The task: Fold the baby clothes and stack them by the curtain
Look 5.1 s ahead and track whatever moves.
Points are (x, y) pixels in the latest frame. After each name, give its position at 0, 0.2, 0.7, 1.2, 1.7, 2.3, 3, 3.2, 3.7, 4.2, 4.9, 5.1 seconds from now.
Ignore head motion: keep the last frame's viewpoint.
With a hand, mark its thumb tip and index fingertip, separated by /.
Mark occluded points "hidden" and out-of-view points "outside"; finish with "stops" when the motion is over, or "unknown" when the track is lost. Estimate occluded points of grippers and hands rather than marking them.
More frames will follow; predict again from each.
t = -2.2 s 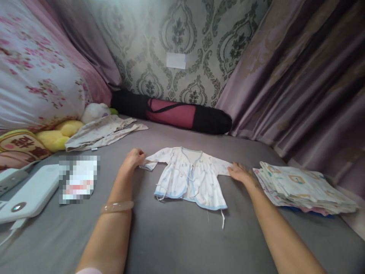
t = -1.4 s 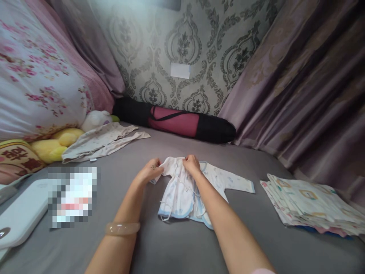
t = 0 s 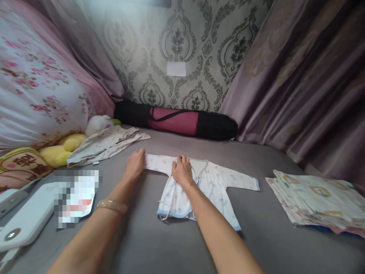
left hand: (144, 154)/(145, 154) (142, 159)/(141, 158) (164, 164)/(165, 157) (157, 161)/(154, 151) (196, 208)/(191, 204) (189, 203)/(189, 203) (200, 199)/(201, 202) (198, 210)/(200, 217) (165, 194)/(164, 198) (171, 223)/(166, 207) (165, 213)/(166, 203) (161, 215)/(163, 203)

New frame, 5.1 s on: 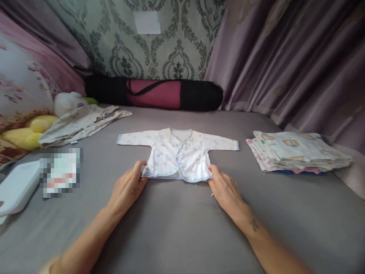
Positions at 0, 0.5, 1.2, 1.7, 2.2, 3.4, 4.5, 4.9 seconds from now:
left hand: (145, 176)/(147, 168) (142, 179)/(146, 174) (178, 165)/(177, 168) (174, 175)/(178, 176) (179, 171)/(179, 174) (184, 165)/(178, 169) (171, 170)/(175, 164) (175, 165)/(175, 161)
right hand: (213, 180)/(208, 172) (212, 181)/(208, 179) (196, 151)/(191, 154) (179, 141)/(178, 142) (181, 136)/(179, 136) (188, 139)/(181, 140) (184, 138)/(181, 136) (190, 137)/(185, 133)

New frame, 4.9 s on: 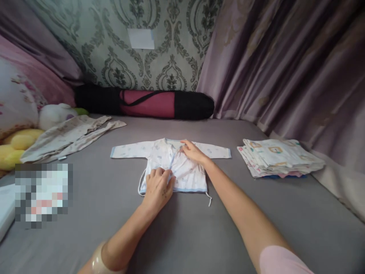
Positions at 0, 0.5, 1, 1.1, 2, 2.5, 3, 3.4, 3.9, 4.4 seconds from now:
left hand: (172, 178)/(172, 173) (185, 171)/(184, 161) (184, 173)/(182, 160) (184, 172)/(182, 160) (199, 182)/(199, 169) (202, 184)/(198, 169) (204, 190)/(202, 174) (195, 184)/(192, 171) (186, 189)/(183, 173) (137, 189)/(138, 188)
right hand: (185, 147)/(180, 143) (189, 174)/(191, 161) (198, 172)/(195, 162) (210, 168)/(205, 162) (207, 188)/(213, 199) (196, 155)/(191, 152) (179, 149)/(181, 141) (189, 145)/(191, 139) (188, 160)/(192, 150) (183, 169)/(182, 159)

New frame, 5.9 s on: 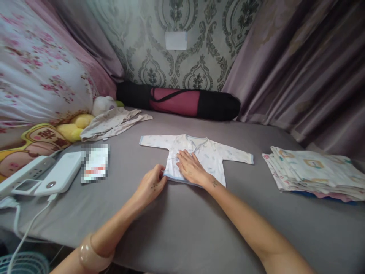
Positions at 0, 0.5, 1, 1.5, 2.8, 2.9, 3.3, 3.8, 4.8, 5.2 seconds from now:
left hand: (166, 176)/(166, 173) (161, 178)/(164, 179) (166, 169)/(165, 173) (187, 175)/(186, 160) (197, 176)/(198, 166) (197, 177)/(198, 166) (204, 160)/(207, 157) (217, 153)/(219, 148) (224, 159)/(220, 145) (220, 154)/(218, 145)
right hand: (178, 164)/(177, 155) (176, 166)/(177, 153) (178, 162)/(177, 151) (194, 170)/(195, 158) (207, 212)/(202, 189) (211, 222)/(203, 197) (250, 155)/(244, 155) (249, 157)/(250, 157) (245, 139)/(246, 138) (226, 134)/(226, 135)

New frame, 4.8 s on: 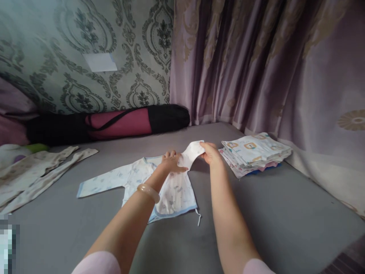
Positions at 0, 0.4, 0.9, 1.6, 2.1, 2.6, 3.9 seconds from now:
left hand: (187, 170)/(181, 156) (182, 166)/(179, 157) (162, 162)/(160, 154) (156, 162)/(160, 156) (151, 165)/(155, 162) (128, 170)/(126, 167) (84, 176)/(90, 182)
right hand: (198, 144)/(198, 143) (181, 145)/(180, 146) (189, 143)/(184, 143) (169, 160)/(171, 153) (166, 162)/(172, 154) (166, 162)/(171, 153) (143, 158)/(146, 158)

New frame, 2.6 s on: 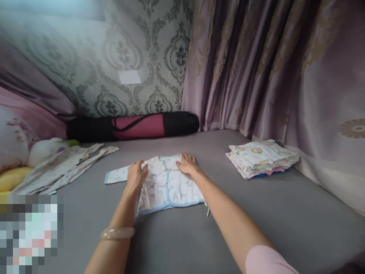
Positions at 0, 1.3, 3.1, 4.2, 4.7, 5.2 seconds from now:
left hand: (146, 165)/(144, 162) (111, 167)/(114, 173) unknown
right hand: (178, 161)/(182, 154) (158, 157)/(160, 157) (161, 154)/(156, 155) (179, 166)/(173, 153) (181, 165)/(176, 159) (183, 157)/(180, 151)

